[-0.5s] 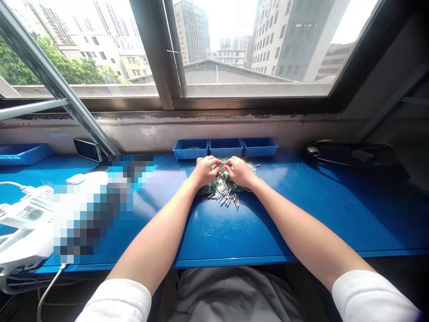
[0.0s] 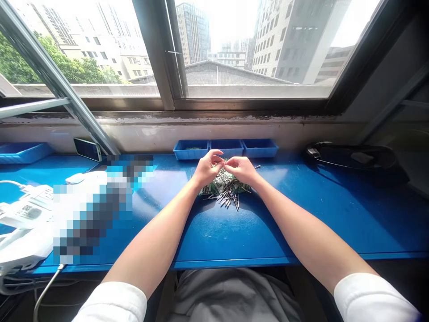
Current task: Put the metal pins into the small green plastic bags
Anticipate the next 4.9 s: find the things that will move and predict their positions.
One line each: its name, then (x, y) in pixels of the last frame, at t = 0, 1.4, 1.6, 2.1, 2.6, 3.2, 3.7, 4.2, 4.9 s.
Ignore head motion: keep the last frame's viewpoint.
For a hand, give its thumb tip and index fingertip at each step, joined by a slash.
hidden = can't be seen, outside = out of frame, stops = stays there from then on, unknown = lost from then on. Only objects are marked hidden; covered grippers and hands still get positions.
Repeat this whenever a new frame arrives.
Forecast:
small metal pin: (223, 163) (226, 160) (225, 160) (236, 149) (260, 141) (260, 139) (260, 141) hidden hidden
left hand: (224, 164)/(225, 156) (222, 163)/(224, 164) (220, 161)/(222, 164) (214, 155)/(215, 161) (209, 161)/(210, 161) (212, 162)/(214, 163) (219, 169)/(215, 170) (220, 159)/(216, 159) (224, 159)/(219, 159)
right hand: (224, 167)/(224, 168) (228, 162)/(229, 164) (227, 165)/(227, 162) (244, 154)/(240, 151) (252, 157)/(256, 144) (253, 158)/(259, 142) (252, 159)/(258, 143) (249, 156)/(252, 144) (227, 165)/(225, 165)

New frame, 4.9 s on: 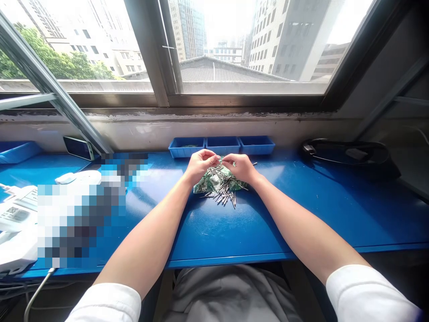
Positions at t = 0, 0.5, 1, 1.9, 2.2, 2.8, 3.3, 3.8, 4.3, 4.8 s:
small metal pin: (221, 159) (222, 159) (221, 158) (251, 138) hidden hidden hidden hidden hidden hidden
small metal pin: hidden hidden hidden hidden hidden hidden (220, 157) (220, 158) (231, 147) (237, 143)
left hand: (220, 156)/(215, 156) (219, 158)/(217, 168) (217, 160)/(219, 163) (212, 164)/(216, 165) (213, 167)/(217, 167) (216, 161)/(217, 162) (219, 153)/(218, 155) (219, 160)/(221, 161) (211, 157)/(210, 153) (210, 162)/(212, 159)
right hand: (223, 163)/(221, 163) (224, 158)/(225, 164) (224, 157)/(227, 166) (245, 150)/(251, 140) (244, 155)/(252, 141) (232, 157)/(230, 149) (220, 160)/(219, 163) (221, 161)/(220, 160) (232, 158)/(229, 148) (230, 159)/(234, 144)

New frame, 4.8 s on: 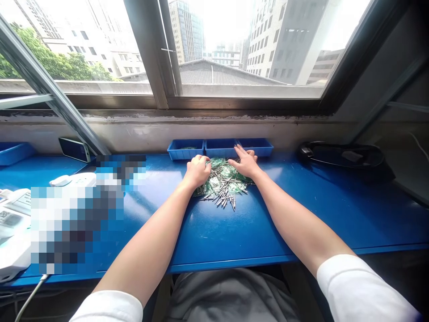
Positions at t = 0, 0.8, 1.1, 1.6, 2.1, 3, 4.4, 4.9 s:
small metal pin: hidden hidden (219, 165) (222, 162) (222, 162) (236, 143) hidden hidden
left hand: (210, 164)/(211, 162) (214, 172)/(215, 173) (215, 168)/(217, 169) (220, 166)/(222, 165) (219, 165)/(221, 165) (210, 163)/(213, 163) (211, 170)/(217, 170) (220, 169)/(223, 164)
right hand: (229, 161)/(233, 147) (222, 172)/(220, 170) (222, 169)/(219, 169) (224, 162)/(226, 171) (222, 164)/(222, 165) (229, 156)/(233, 147) (222, 174)/(220, 175) (220, 165)/(224, 163)

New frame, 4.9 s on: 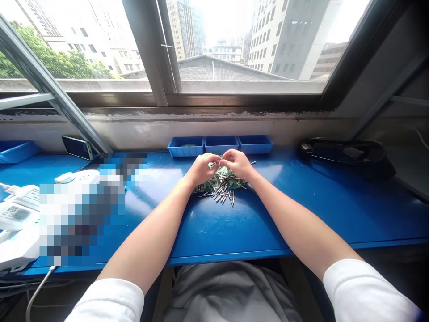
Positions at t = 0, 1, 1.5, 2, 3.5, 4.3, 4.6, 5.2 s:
small metal pin: (221, 158) (222, 158) (220, 158) (231, 141) hidden hidden hidden hidden
small metal pin: hidden hidden hidden hidden hidden (221, 157) (221, 157) (248, 140)
left hand: (219, 166)/(222, 161) (220, 162)/(222, 160) (219, 160)/(220, 160) (208, 156)/(209, 151) (217, 161)/(217, 162) (218, 159)/(219, 159) (216, 160)/(219, 160) (215, 162)/(217, 157)
right hand: (219, 162)/(223, 160) (223, 157)/(224, 165) (221, 161)/(220, 157) (226, 159)/(230, 142) (225, 160)/(224, 154) (223, 160)/(223, 163) (222, 162)/(222, 158) (241, 155)/(246, 142)

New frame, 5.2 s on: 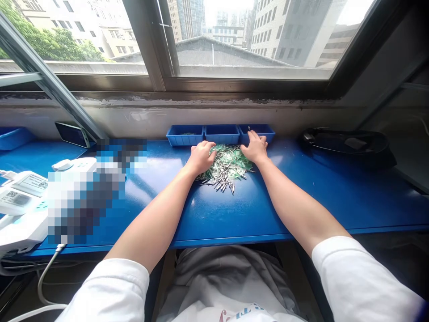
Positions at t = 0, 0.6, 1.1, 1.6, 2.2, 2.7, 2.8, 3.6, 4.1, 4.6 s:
small metal pin: hidden hidden hidden hidden hidden hidden hidden (222, 146) (221, 146) (246, 128)
left hand: (215, 152)/(217, 146) (219, 156)/(219, 156) (218, 157)/(218, 156) (218, 157)/(219, 156) (216, 158)/(218, 160) (216, 157)/(218, 159) (216, 155)/(219, 157) (219, 150)/(220, 149) (219, 148)/(220, 146) (217, 153)/(217, 148)
right hand: (241, 145)/(247, 131) (233, 146)/(233, 139) (224, 155)/(223, 155) (223, 157)/(220, 156) (218, 162)/(217, 162) (218, 159)/(218, 162) (218, 157)/(219, 159) (223, 144)/(225, 154) (223, 146)/(222, 147) (242, 143)/(245, 130)

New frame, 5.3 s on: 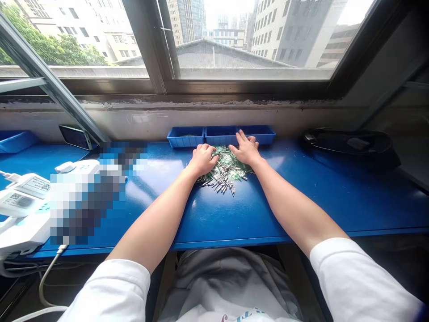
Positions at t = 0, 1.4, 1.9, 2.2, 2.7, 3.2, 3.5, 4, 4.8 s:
right hand: (230, 146)/(234, 134) (220, 164)/(218, 165) (220, 163)/(219, 163) (219, 162)/(219, 164) (221, 157)/(220, 157) (224, 151)/(224, 153) (224, 150)/(223, 154) (221, 149)/(220, 149) (227, 147)/(234, 134)

